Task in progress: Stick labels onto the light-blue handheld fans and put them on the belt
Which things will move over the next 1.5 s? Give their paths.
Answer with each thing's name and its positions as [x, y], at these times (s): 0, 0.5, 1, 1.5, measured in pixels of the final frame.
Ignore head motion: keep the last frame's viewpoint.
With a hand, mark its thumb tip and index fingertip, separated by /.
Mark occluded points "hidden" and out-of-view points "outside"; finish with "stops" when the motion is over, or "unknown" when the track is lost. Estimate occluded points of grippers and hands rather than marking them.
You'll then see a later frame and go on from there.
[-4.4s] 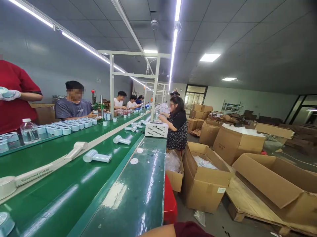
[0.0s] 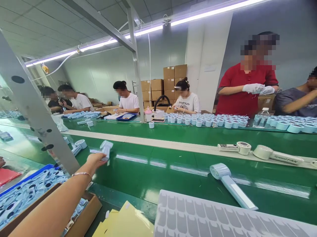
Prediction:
light-blue handheld fan: hidden [124, 207] outside outside

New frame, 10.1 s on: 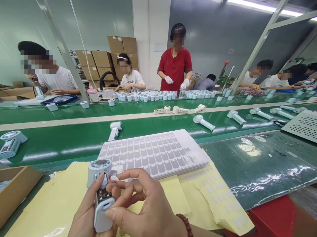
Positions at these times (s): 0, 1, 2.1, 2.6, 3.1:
light-blue handheld fan: [102, 193] [106, 191] hidden hidden [121, 190]
small clear printed label: hidden hidden hidden [132, 221] [126, 215]
left hand: [106, 181]/[109, 176] [105, 190]/[117, 177] unknown
right hand: [105, 223]/[114, 181] outside/[122, 160] [134, 215]/[138, 214] [133, 221]/[136, 220] [125, 218]/[130, 216]

